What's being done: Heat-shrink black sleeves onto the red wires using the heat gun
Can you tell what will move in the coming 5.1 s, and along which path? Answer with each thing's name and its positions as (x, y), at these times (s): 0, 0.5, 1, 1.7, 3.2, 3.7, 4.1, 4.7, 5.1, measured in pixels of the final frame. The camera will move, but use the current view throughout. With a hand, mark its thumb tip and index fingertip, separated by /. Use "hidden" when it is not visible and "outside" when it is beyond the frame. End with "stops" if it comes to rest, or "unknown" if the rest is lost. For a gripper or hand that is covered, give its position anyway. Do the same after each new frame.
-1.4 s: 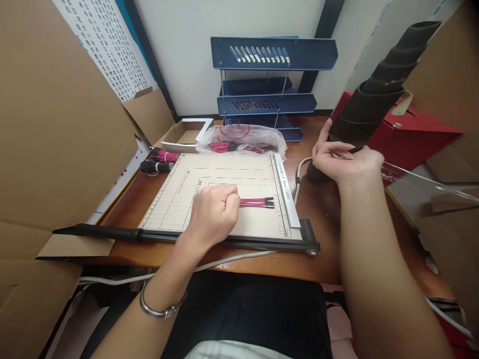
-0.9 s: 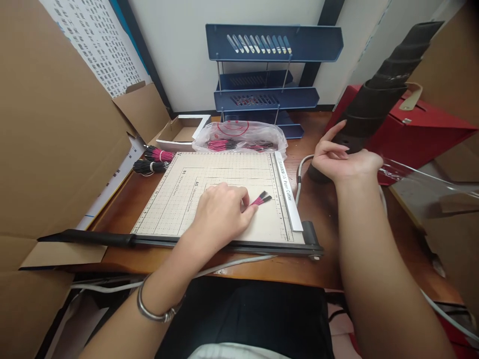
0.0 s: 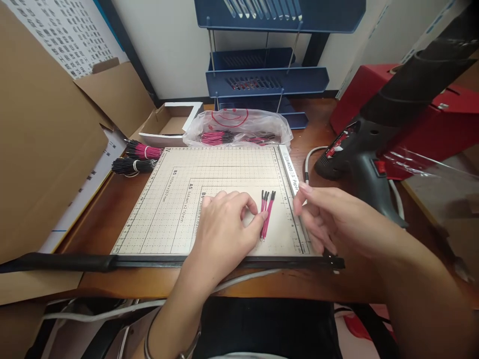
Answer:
left hand: (262, 213)/(254, 220) (264, 215)/(254, 220) (263, 214)/(253, 221) (266, 215)/(254, 219) (280, 251)/(263, 227) (280, 238)/(262, 226) (272, 215)/(261, 225) (271, 219)/(260, 226) (270, 220)/(267, 223)
right hand: (297, 181)/(297, 215) (277, 194)/(289, 170) (273, 204)/(284, 170) (272, 190)/(278, 161) (273, 198)/(275, 195) (319, 155)/(335, 147) (278, 199)/(312, 202) (276, 207)/(307, 209) (278, 212)/(276, 215)

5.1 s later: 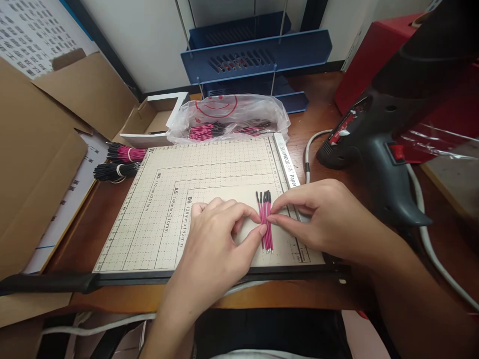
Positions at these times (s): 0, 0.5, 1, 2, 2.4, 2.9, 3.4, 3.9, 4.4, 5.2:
bundle of sleeved red wires: (265, 220) (265, 221) (257, 211) (211, 123) (209, 129) hidden hidden hidden hidden hidden
small bunch of red wires: hidden hidden hidden hidden hidden hidden hidden (260, 124) (243, 159) (246, 200)
left hand: (263, 225)/(260, 228) (262, 225)/(258, 226) (249, 219)/(244, 220) (207, 132)/(205, 133) (201, 138)/(201, 138) (236, 129)/(237, 128) unknown
right hand: (272, 216)/(271, 218) (273, 217)/(269, 218) (285, 194)/(281, 198) (307, 170)/(298, 176) (302, 173)/(294, 178) (301, 175)/(292, 180) (301, 178)/(288, 184) (299, 178)/(286, 183) (302, 171)/(294, 176) (283, 195)/(280, 200)

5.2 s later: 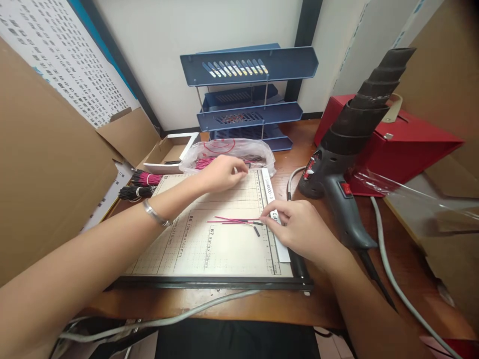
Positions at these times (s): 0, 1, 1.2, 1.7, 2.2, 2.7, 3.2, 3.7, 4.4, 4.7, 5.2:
small bunch of red wires: (238, 220) (238, 220) (238, 220) (238, 220) (246, 222) (248, 222) (247, 223) (235, 227) stops
short black sleeve: (257, 231) (254, 235) (258, 210) (256, 221) (258, 229) (257, 224) (250, 230) stops
right hand: (264, 218)/(263, 222) (262, 231)/(258, 239) (265, 205)/(262, 210) (262, 213)/(261, 220) (268, 229)/(268, 235) (266, 225)/(267, 230) (260, 227)/(258, 233) (257, 217)/(274, 226) (277, 197)/(290, 220) stops

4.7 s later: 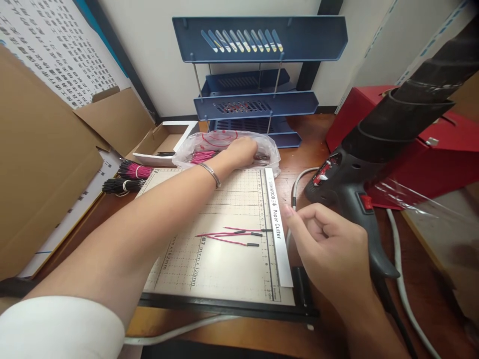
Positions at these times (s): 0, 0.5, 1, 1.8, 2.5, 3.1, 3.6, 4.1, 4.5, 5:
right hand: (287, 210)/(299, 238) (286, 210)/(298, 238) (280, 211)/(293, 237) (280, 212)/(291, 239) (280, 213)/(292, 240) (280, 213)/(292, 240) (278, 214)/(291, 241) (277, 215)/(292, 241) (277, 216)/(289, 239) (275, 216)/(287, 240)

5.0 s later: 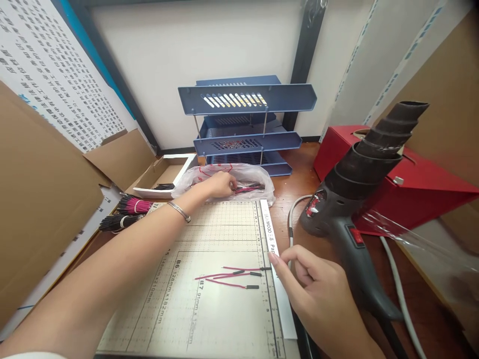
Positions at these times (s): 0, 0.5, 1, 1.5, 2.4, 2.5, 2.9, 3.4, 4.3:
left hand: (238, 192)/(236, 189) (244, 189)/(242, 186) (245, 188)/(243, 188) (255, 329)/(240, 267) (268, 331)/(249, 272) (268, 331)/(249, 272) (268, 336)/(252, 272) (241, 322)/(224, 269) (273, 341)/(256, 276)
right hand: (273, 256)/(287, 281) (272, 257)/(288, 281) (274, 257)/(286, 278) (270, 259)/(266, 257) (242, 192)/(247, 185) (242, 190)/(247, 183) (238, 186)/(239, 186) (246, 254)/(243, 260) (266, 261)/(264, 265)

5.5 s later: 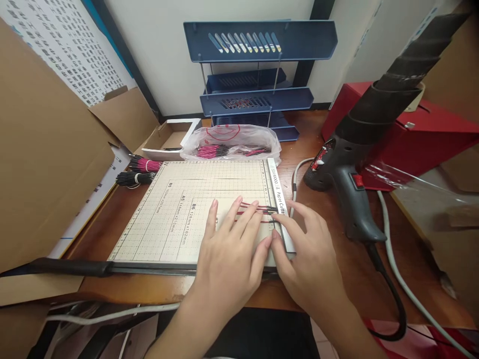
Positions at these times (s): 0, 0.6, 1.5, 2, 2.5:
short black sleeve: (272, 221) (271, 223) (267, 236) stops
left hand: (268, 237)/(265, 211) (264, 228)/(267, 225) (256, 236)/(261, 242) (259, 240)/(271, 239) (261, 240)/(262, 243)
right hand: (279, 233)/(273, 216) (280, 233)/(273, 220) (275, 239)/(269, 237) stops

